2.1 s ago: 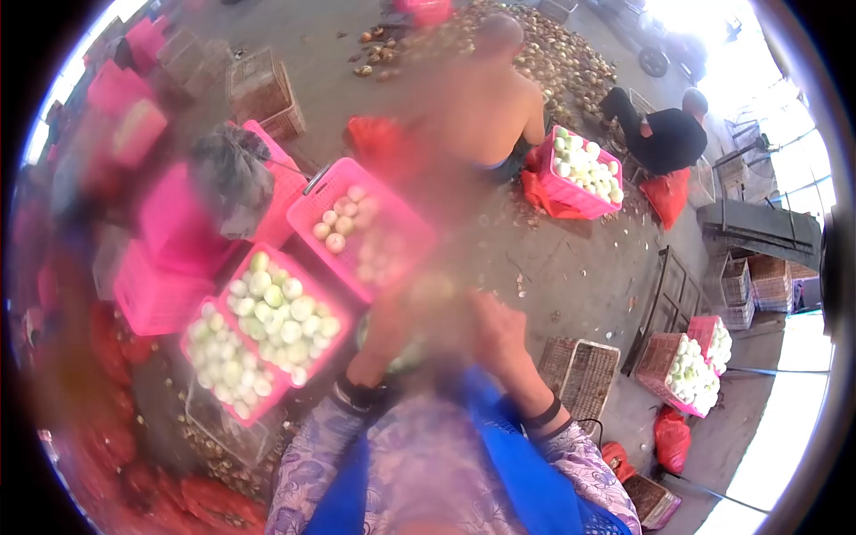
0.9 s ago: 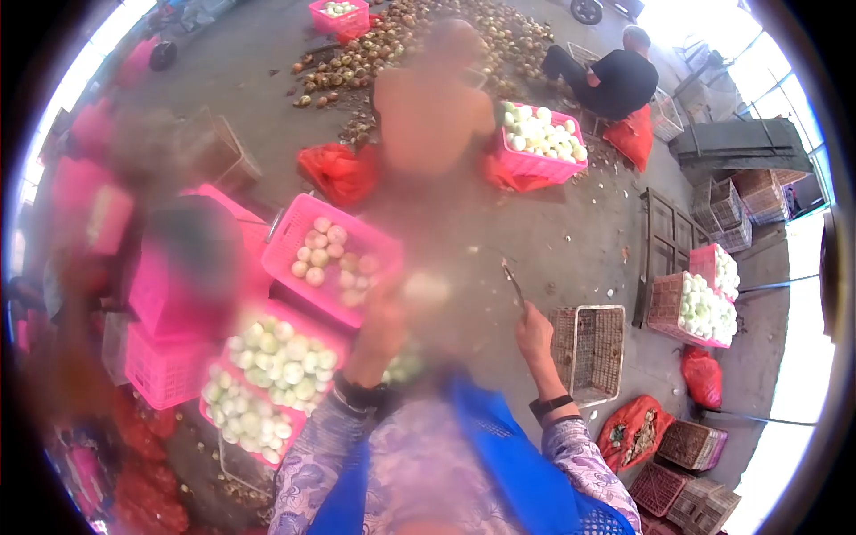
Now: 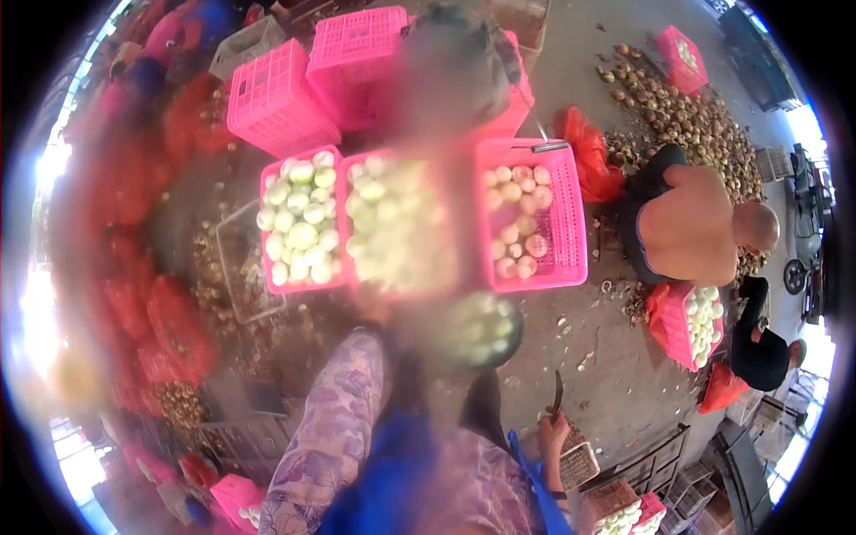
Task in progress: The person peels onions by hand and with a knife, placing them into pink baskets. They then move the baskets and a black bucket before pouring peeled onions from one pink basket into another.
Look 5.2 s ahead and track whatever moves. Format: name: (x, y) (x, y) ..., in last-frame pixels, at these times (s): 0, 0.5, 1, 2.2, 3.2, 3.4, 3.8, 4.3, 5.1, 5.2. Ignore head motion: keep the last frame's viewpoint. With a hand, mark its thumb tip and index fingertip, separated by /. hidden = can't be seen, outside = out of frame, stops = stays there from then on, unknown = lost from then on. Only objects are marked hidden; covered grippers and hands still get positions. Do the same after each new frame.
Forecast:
small dark-bladed knife: (556, 397) (539, 392) (551, 392) (568, 422) (569, 387) (570, 389) (573, 391) (567, 380) hidden hidden
peeled white onion: hidden hidden hidden hidden (505, 314) (518, 301) (525, 277) (496, 301) hidden hidden
left hand: (383, 280)/(376, 272) (407, 275)/(398, 270) (399, 285)/(395, 278) (503, 325)/(502, 316) (501, 313)/(497, 294) (527, 303)/(524, 285) (521, 282)/(526, 271) (493, 286)/(498, 276) (475, 366)/(480, 361) (449, 366)/(448, 359)
right hand: (547, 416)/(549, 407) (531, 412)/(533, 405) (538, 411)/(539, 401) (556, 433)/(554, 429) (561, 400)/(554, 393) (562, 402)/(557, 395) (557, 402)/(555, 394) (555, 393)/(552, 386) (476, 360)/(475, 352) (481, 358)/(483, 350)

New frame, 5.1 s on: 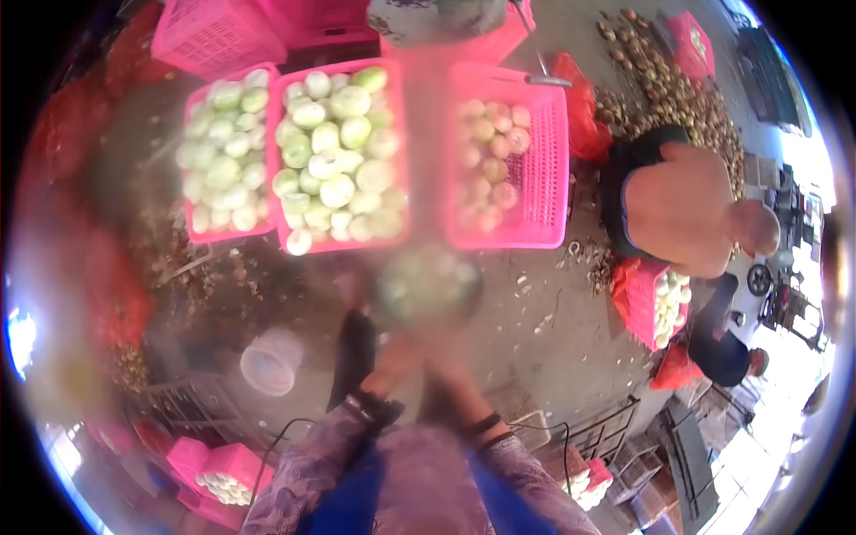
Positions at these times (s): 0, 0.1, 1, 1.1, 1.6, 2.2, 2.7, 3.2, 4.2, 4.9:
peeled white onion: hidden hidden (454, 263) (425, 215) hidden hidden hidden hidden hidden hidden
peeled white onion: hidden hidden hidden hidden hidden hidden hidden (446, 263) (270, 78) hidden
left hand: (427, 345)/(433, 339) (394, 340)/(393, 331) (373, 311)/(366, 308) (373, 307)/(367, 304) (355, 302)/(347, 300) (372, 305)/(370, 301) (381, 308)/(377, 304) (379, 306)/(373, 301) (355, 294)/(347, 291) (353, 295)/(349, 293)
right hand: (426, 332)/(426, 321) (432, 326)/(435, 316) (447, 254)/(457, 245) (419, 215)/(427, 200) (331, 90)/(330, 79) (458, 274)/(464, 268) (451, 273)/(459, 265) (441, 268)/(451, 253) (267, 94)/(269, 70) (268, 106)/(274, 85)

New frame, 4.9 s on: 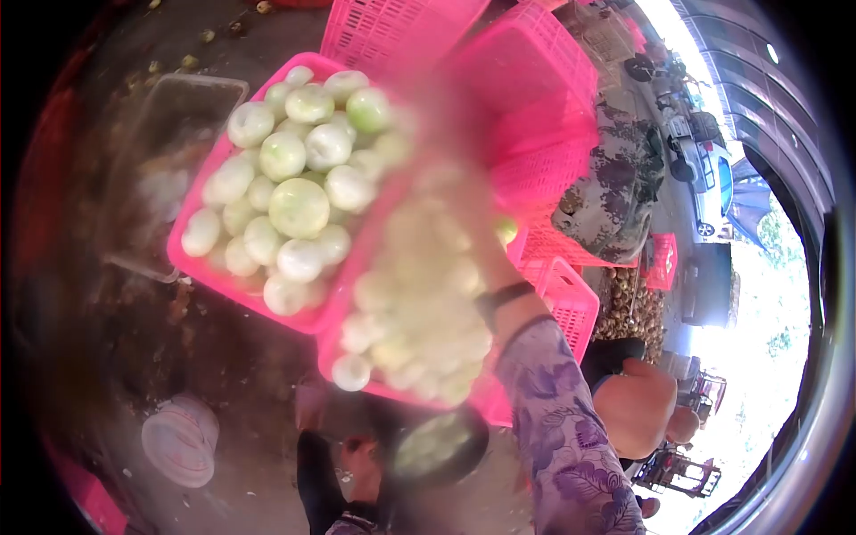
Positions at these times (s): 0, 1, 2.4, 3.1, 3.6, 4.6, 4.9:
peeled white onion: hidden (488, 436) (547, 312) hidden hidden hidden hidden
peeled yellowish onion: hidden hidden hidden hidden hidden (481, 402) (476, 337)
right hand: (430, 185)/(446, 165) (505, 434)/(503, 423) (547, 317)/(554, 293) (518, 259)/(523, 246) (458, 445)/(464, 435) (489, 402)/(490, 387) (462, 345)/(473, 313)

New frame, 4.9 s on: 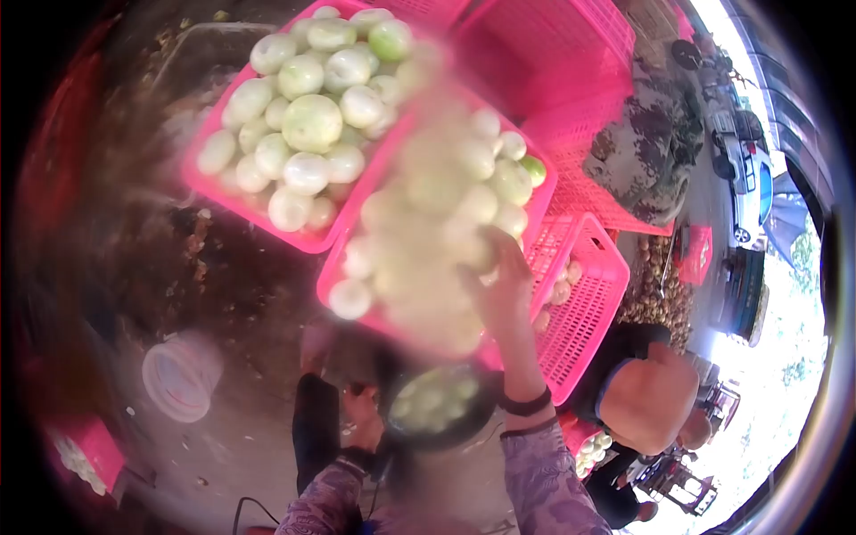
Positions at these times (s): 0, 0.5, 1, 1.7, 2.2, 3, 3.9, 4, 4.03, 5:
peeled yellowish onion: (486, 265) (458, 246) (419, 220) stops
peeled white onion: hidden hidden hidden hidden hidden (458, 408) (479, 418) (480, 420) (480, 420) (443, 427)
left hand: (373, 386)/(365, 382) (371, 382)/(365, 379) (372, 393)/(367, 390) (383, 393)/(377, 389) (378, 396)/(371, 390) (412, 406)/(405, 396) (445, 433)/(426, 423) (445, 433)/(427, 424) (445, 433)/(427, 424) (426, 420)/(424, 415)
right hand: (464, 261)/(478, 222) (453, 255)/(455, 236) (443, 431)/(451, 421) (417, 413)/(431, 399) (438, 429)/(460, 412) (449, 411)/(465, 393) (467, 417)/(482, 400) (469, 417)/(484, 400) (469, 417)/(485, 400) (445, 436)/(454, 416)

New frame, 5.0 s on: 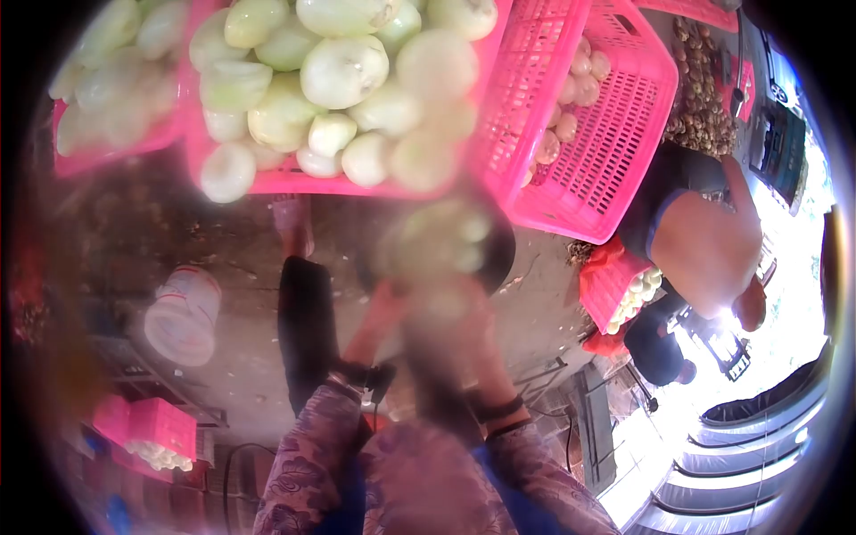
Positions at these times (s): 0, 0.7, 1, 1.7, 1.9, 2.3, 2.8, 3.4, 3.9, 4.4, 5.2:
peeled white onion: (441, 297) (440, 292) (445, 283) (455, 263) (463, 279) (476, 226) (393, 45) hidden hidden hidden hidden
left hand: (418, 290)/(415, 283) (409, 285)/(408, 281) (348, 269)/(339, 257) (351, 258)/(335, 249) (348, 257)/(333, 247) (315, 254)/(305, 248) (314, 255)/(302, 249) (312, 252)/(302, 250) (298, 254)/(290, 250) (305, 248)/(297, 244) (354, 257)/(345, 243)
right hand: (444, 312)/(453, 281) (432, 300)/(440, 271) (439, 252)/(448, 224) (456, 268)/(459, 241) (465, 283)/(467, 256) (476, 237)/(499, 181) (346, 101)/outside unknown

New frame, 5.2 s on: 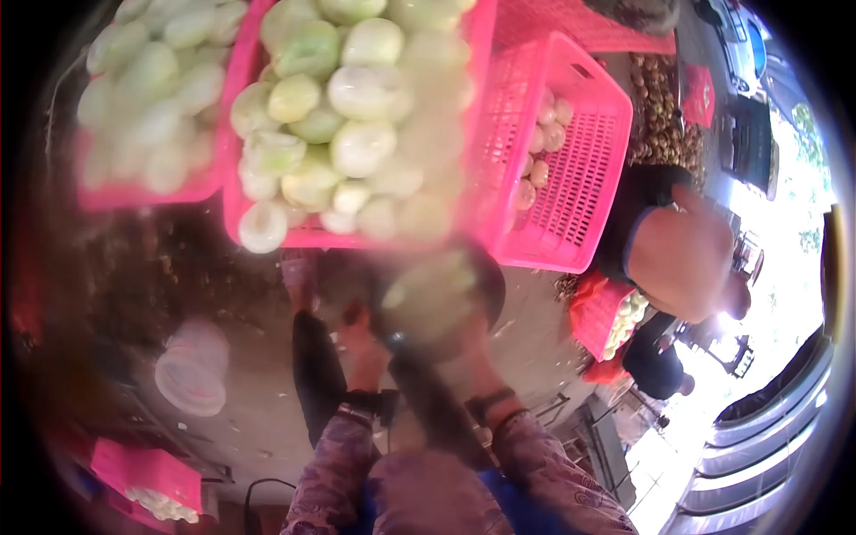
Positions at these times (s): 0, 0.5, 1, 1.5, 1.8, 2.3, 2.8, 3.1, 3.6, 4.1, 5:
small dark-bladed knife: hidden hidden (319, 301) (329, 310) (333, 312) (326, 304) (322, 300) (323, 299) (327, 303) hidden hidden
peeled cream onion: hidden hidden hidden hidden hidden hidden (460, 313) (578, 214) hidden hidden hidden
left hand: (365, 305)/(355, 294) (365, 306)/(361, 300) (358, 305)/(352, 303) (364, 311)/(352, 300) (365, 305)/(356, 296) (361, 305)/(358, 303) (364, 307)/(356, 304) (363, 303)/(363, 303) (366, 308)/(361, 305) (428, 341)/(422, 313) (450, 362)/(454, 344)
right hand: (454, 309)/(457, 302) (442, 296)/(445, 287) (527, 305)/(523, 292) (441, 263)/(447, 251) (456, 269)/(447, 258) (472, 309)/(479, 292) (476, 301)/(479, 284) (493, 313)/(495, 294) (440, 305)/(447, 286) (445, 335)/(451, 318) (448, 368)/(456, 351)

